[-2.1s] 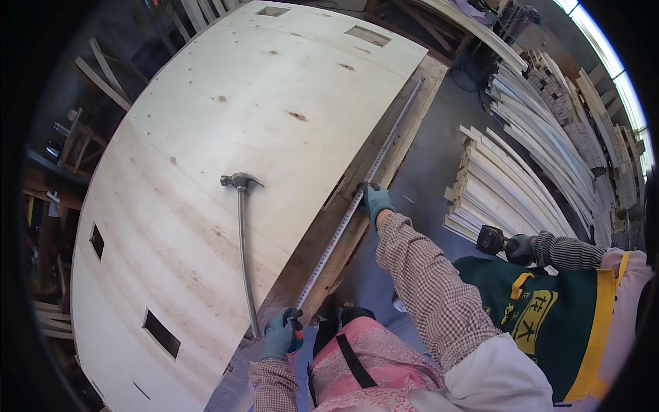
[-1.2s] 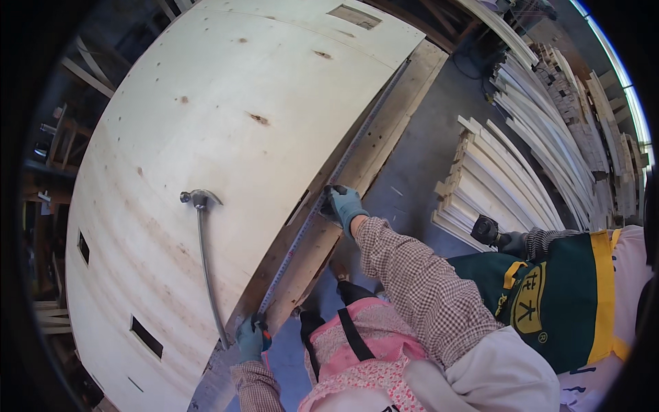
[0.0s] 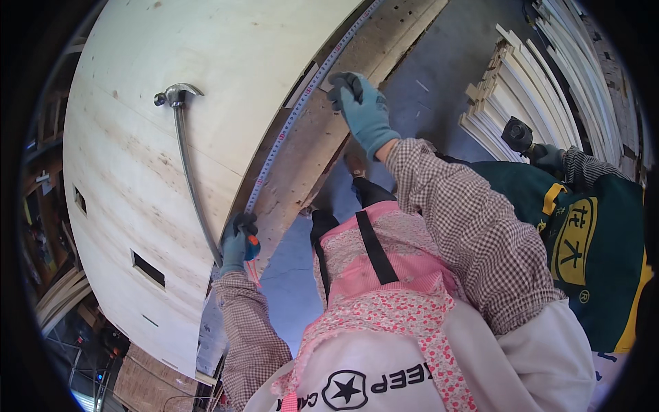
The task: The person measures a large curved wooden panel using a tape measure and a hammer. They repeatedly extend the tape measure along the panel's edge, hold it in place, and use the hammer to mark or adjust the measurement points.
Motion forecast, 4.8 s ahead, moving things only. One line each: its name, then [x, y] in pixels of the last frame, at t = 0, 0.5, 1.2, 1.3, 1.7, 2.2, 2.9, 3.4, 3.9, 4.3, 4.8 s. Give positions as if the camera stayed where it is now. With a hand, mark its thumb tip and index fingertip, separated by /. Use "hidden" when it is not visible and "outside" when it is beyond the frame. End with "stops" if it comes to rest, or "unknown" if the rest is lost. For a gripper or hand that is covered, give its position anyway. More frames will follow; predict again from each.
teal and orange tape measure: [249, 239] [260, 181] [250, 241] [248, 242] [248, 245] stops
right hand: [339, 89]/[337, 78] [194, 201]/[181, 165] [289, 132]/[329, 78] [284, 120]/[327, 61] [283, 115]/[322, 57] [285, 108]/[328, 54] [318, 117]/[367, 70] [298, 108]/[338, 51] [297, 104]/[328, 47] [300, 106]/[348, 53] [307, 117]/[348, 73]

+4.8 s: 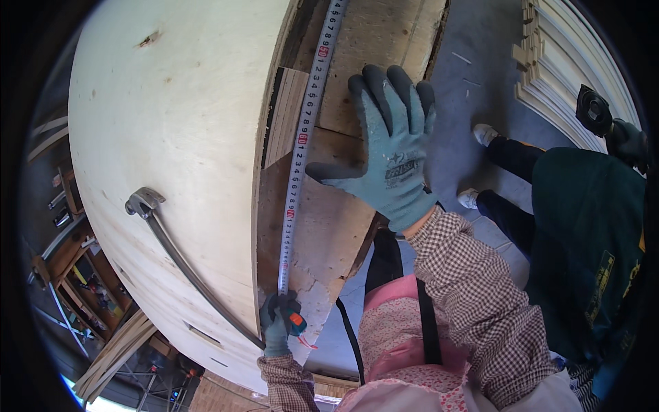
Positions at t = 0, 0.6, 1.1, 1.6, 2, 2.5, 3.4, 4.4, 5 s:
steel claw hammer: [180, 263] [180, 263] [181, 250] [190, 231] [329, 266] [376, 249] [361, 222] stops
teal and orange tape measure: [292, 318] [294, 319] [289, 259] [295, 321] stops
left hand: [281, 298]/[290, 295] [282, 298]/[285, 294] [270, 298]/[271, 292] [275, 294]/[275, 286] [286, 295]/[293, 289] stops
right hand: [319, 170]/[359, 83] [262, 267]/[229, 235] [218, 309]/[208, 301] [233, 281]/[225, 241] [401, 308]/[398, 281] [440, 270]/[439, 253] [422, 255]/[405, 228] stops

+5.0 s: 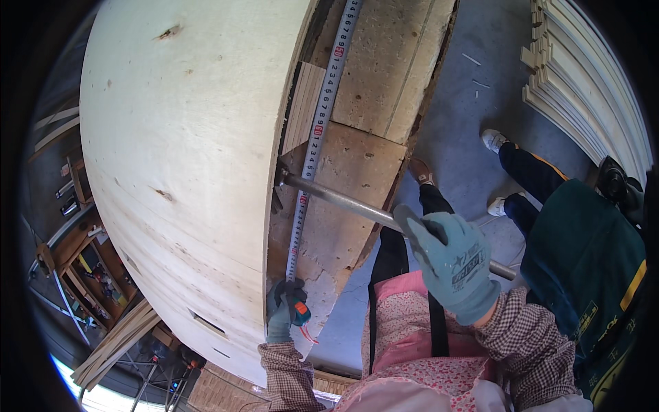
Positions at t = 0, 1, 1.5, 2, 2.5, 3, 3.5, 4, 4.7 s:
steel claw hammer: [367, 211] [397, 278] [175, 349] [127, 244] [176, 383] [236, 371] [244, 378] stops
teal and orange tape measure: [299, 308] [299, 306] [332, 386] outside outside [388, 389] [313, 403] [293, 407] [291, 404]
left hand: [291, 282]/[298, 284] [290, 281]/[299, 280] [327, 374]/[337, 368] outside outside [380, 389]/[377, 385] [313, 405]/[310, 402] [302, 401]/[300, 399] [282, 381]/[283, 377]
right hand: [422, 247]/[410, 219] [461, 315]/[461, 295] [529, 382]/[555, 379] [112, 210]/[102, 205] [174, 388]/[169, 382] [238, 370]/[232, 367] [261, 389]/[251, 388] [298, 409]/[291, 402] [304, 394]/[292, 388]

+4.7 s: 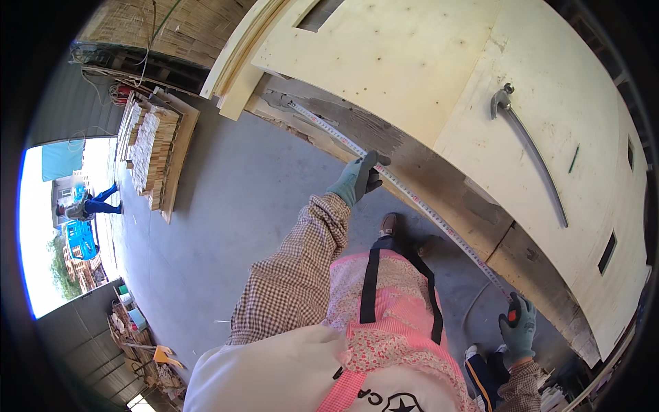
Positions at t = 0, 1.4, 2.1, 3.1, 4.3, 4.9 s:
steel claw hammer: [533, 150] [533, 150] [533, 150] [533, 150] [532, 283] [489, 258]
teal and orange tape measure: [515, 312] [505, 237] [507, 235] [494, 223] stops
left hand: [374, 151]/[385, 158] [359, 137]/[367, 115] [430, 187]/[441, 158] stops
right hand: [505, 318]/[516, 294] [500, 242]/[510, 230] [499, 236]/[508, 229] [480, 225]/[502, 209] [496, 325]/[475, 333] [473, 289]/[457, 296]

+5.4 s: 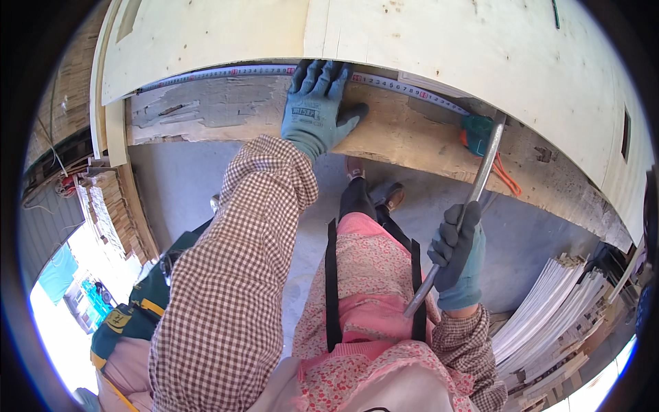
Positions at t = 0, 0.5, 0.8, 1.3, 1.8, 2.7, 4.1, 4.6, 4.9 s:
steel claw hammer: [478, 188] [483, 190] [483, 193] [479, 195] [468, 192] [461, 187] [456, 188] [497, 219] [452, 213]
teal and orange tape measure: [478, 134] [476, 135] [472, 133] [471, 134] [464, 130] [463, 130] [460, 127] stops
right hand: [480, 203]/[453, 219] [471, 207]/[451, 227] [474, 210]/[449, 226] [469, 221]/[446, 238] [465, 212]/[444, 232] [461, 202]/[438, 224] [460, 205]/[437, 226] [486, 266]/[468, 285] [451, 287]/[432, 297]

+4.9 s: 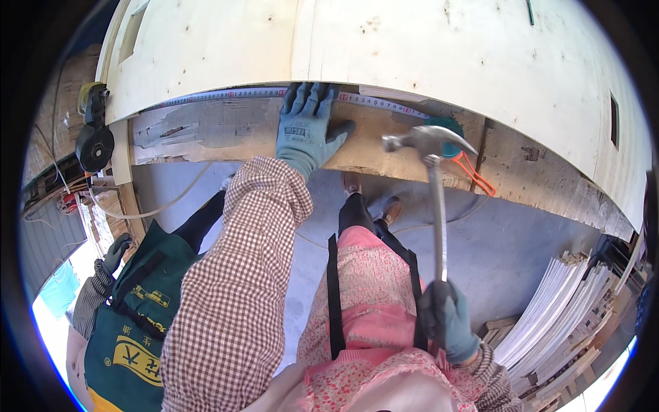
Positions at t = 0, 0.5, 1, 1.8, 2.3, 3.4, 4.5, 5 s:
steel claw hammer: [439, 216] [405, 201] [446, 150] [510, 52] [520, 47] stops
teal and orange tape measure: [446, 134] [446, 138] [445, 132] [427, 131] [426, 130] [473, 130] [468, 125] [469, 125]
left hand: [344, 125]/[334, 83] [345, 127]/[335, 84] [344, 125]/[332, 85] [343, 125]/[333, 83] [354, 125]/[338, 84] [363, 127]/[343, 87] [348, 121]/[332, 79] [348, 120]/[335, 77]
right hand: [445, 289]/[427, 300] [456, 249]/[463, 227] [513, 188]/[507, 156] [565, 126]/[566, 98] [413, 158]/[427, 115] [474, 134]/[475, 112] [462, 129]/[471, 116] [465, 130]/[472, 115]

